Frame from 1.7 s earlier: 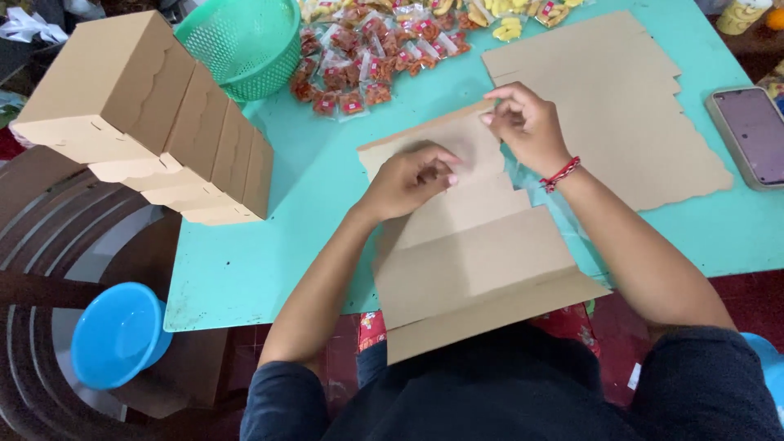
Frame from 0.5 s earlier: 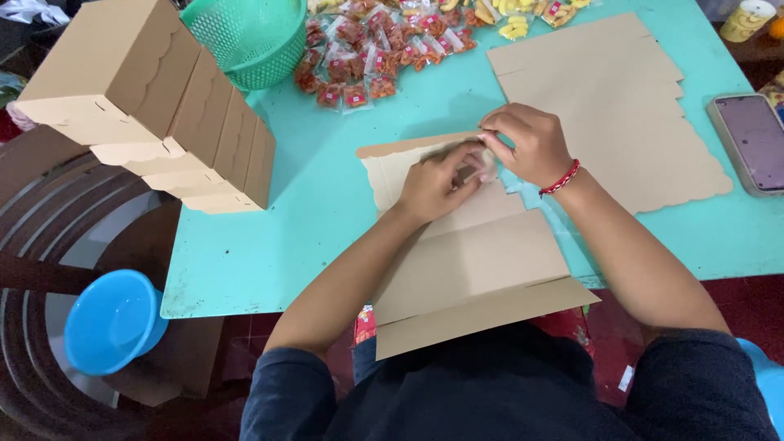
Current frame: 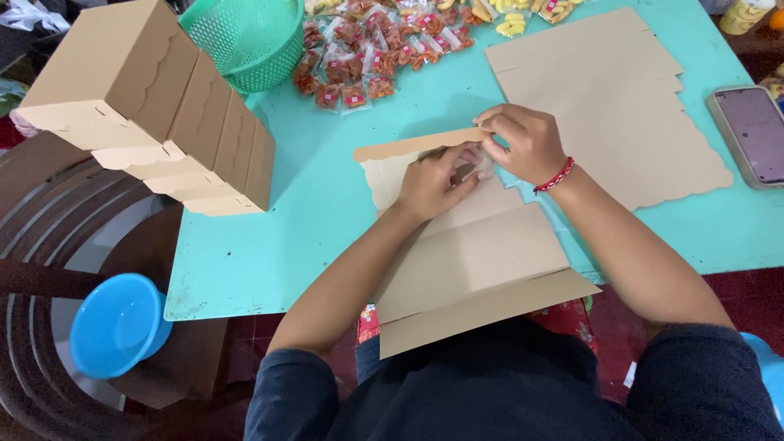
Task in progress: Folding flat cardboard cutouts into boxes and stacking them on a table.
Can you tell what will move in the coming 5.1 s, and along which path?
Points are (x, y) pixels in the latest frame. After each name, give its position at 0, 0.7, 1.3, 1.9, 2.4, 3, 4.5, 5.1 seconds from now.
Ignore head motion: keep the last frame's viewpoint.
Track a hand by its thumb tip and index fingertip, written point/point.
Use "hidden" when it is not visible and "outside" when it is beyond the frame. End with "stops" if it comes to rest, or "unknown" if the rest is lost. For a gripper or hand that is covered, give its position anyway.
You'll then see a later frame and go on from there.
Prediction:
left hand: (479, 175)/(475, 147) (476, 171)/(476, 153) (477, 173)/(478, 157) (456, 142)/(459, 131) (456, 136)/(455, 138) (449, 136)/(445, 135) (456, 142)/(455, 144) (449, 152)/(446, 159)
right hand: (484, 123)/(486, 134) (478, 140)/(474, 125) (483, 130)/(469, 120) (480, 127)/(471, 119) (469, 137)/(457, 138) (472, 130)/(471, 114) (475, 118)/(476, 120) (478, 131)/(483, 139)

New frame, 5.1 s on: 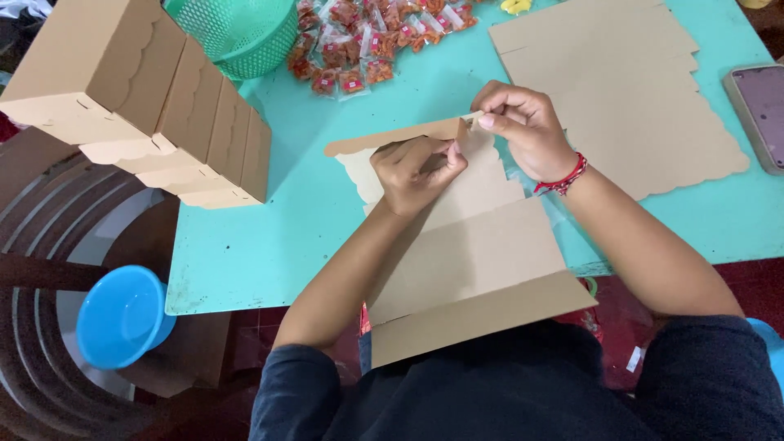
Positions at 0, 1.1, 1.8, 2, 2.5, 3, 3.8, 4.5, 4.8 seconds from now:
brown cardboard box cutout with scalloped flaps: (452, 229) (457, 233) (421, 121) (417, 138) (404, 140) stops
left hand: (449, 140)/(446, 148) (461, 129)/(458, 122) (450, 64)/(452, 64) (447, 101)/(450, 98) (436, 111)/(438, 103) (442, 117)/(442, 107) (447, 117)/(440, 112) (437, 108)/(447, 115) (439, 111)/(443, 116)
right hand: (480, 117)/(486, 125) (477, 111)/(476, 119) (480, 36)/(477, 43) (470, 81)/(470, 81) (461, 97)/(458, 95) stops

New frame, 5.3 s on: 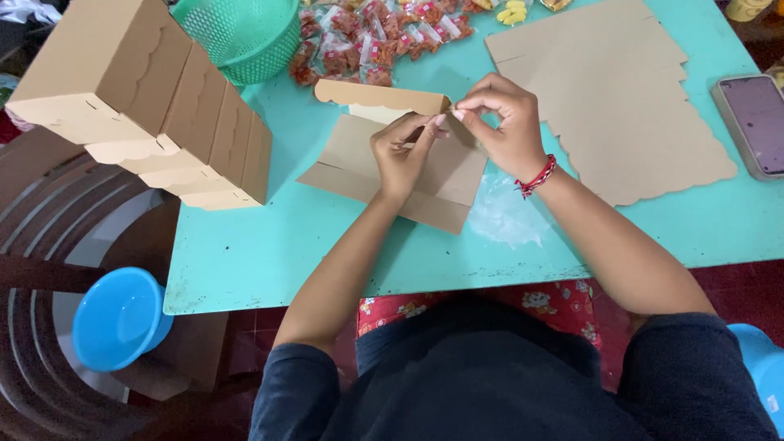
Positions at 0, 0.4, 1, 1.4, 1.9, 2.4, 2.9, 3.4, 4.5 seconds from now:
left hand: (440, 121)/(444, 120) (436, 118)/(440, 119) (432, 121)/(429, 107) (434, 118)/(433, 107) (441, 115)/(442, 116) stops

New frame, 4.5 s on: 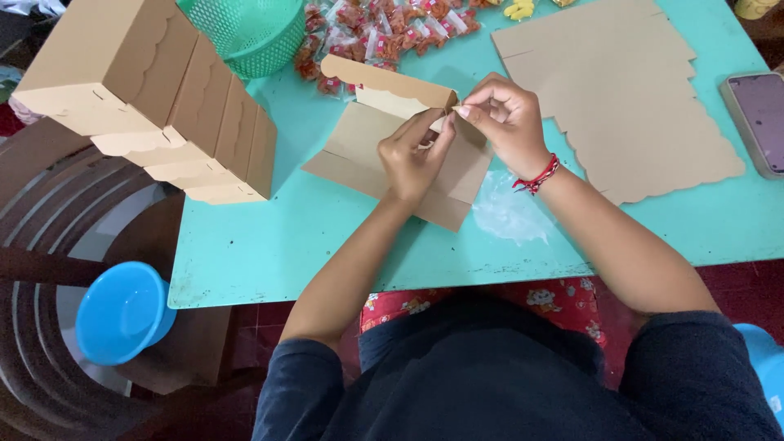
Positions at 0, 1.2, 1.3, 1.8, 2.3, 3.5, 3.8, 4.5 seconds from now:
left hand: (448, 116)/(446, 112) (448, 119)/(452, 115) (437, 116)/(448, 107) (445, 116)/(441, 117) (457, 125)/(459, 154) (442, 119)/(442, 121) (444, 117)/(436, 125) (450, 115)/(441, 115)

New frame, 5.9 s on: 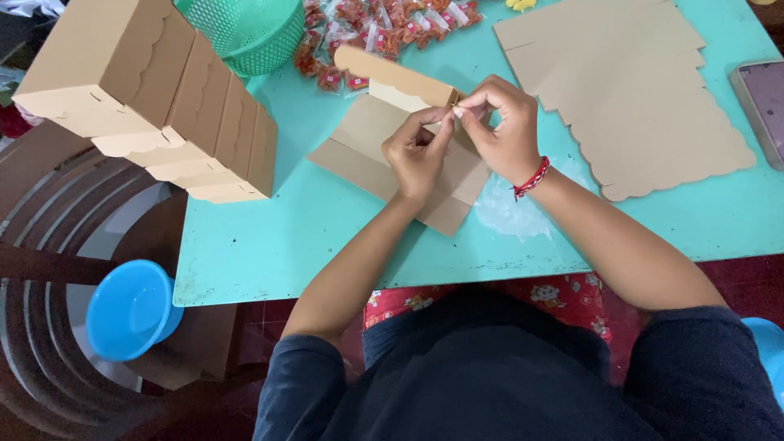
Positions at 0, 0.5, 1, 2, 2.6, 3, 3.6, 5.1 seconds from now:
brown cardboard box cutout with scalloped flaps: (407, 136) (404, 135) (404, 139) (399, 141) (397, 136) (398, 134) (409, 134) (458, 156)
left hand: (448, 115)/(445, 116) (447, 113)/(443, 113) (450, 116)/(445, 117) (429, 97)/(427, 110) (434, 95)/(431, 116) (425, 92)/(436, 108) (470, 130)/(473, 101) (403, 85)/(387, 56)
right hand: (460, 105)/(461, 112) (462, 98)/(462, 107) (465, 101)/(461, 108) (457, 110)/(444, 87) (455, 114)/(437, 110) (451, 123)/(439, 102) (493, 99)/(474, 72) (540, 32)/(572, 65)

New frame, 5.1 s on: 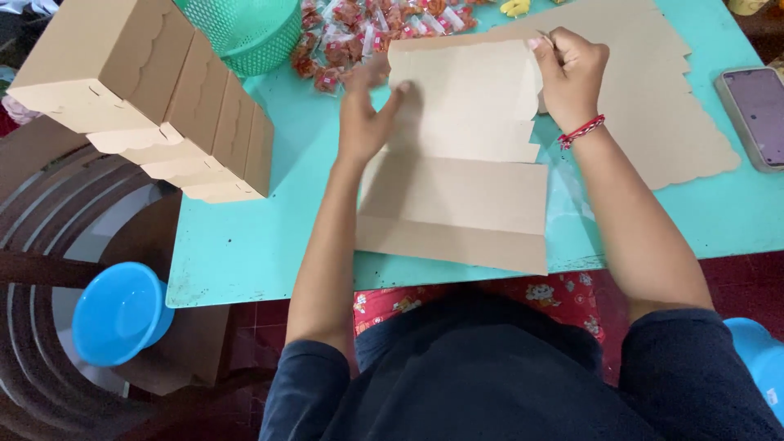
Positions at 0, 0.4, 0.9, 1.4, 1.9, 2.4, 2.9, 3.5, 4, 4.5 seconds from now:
brown cardboard box cutout with scalloped flaps: (456, 157) (452, 153) (458, 167) (455, 173) (465, 163) (461, 183) (473, 176) (472, 174) (473, 168) (470, 167)
left hand: (403, 86)/(386, 57) (395, 85)/(380, 110) (391, 101)/(387, 114) (419, 95)/(392, 109) (413, 88)/(402, 110) (399, 83)/(371, 120) (419, 106)/(408, 138) (440, 110)/(407, 139) (440, 127)/(391, 131) (429, 105)/(421, 130)
right hand: (536, 36)/(566, 69) (512, 65)/(506, 60) (497, 86)/(488, 46) (466, 113)/(485, 79) (492, 77)/(510, 66) (485, 86)/(492, 77) (501, 71)/(515, 76) (497, 66)/(505, 48) (500, 60)/(513, 47) (490, 70)/(509, 62)

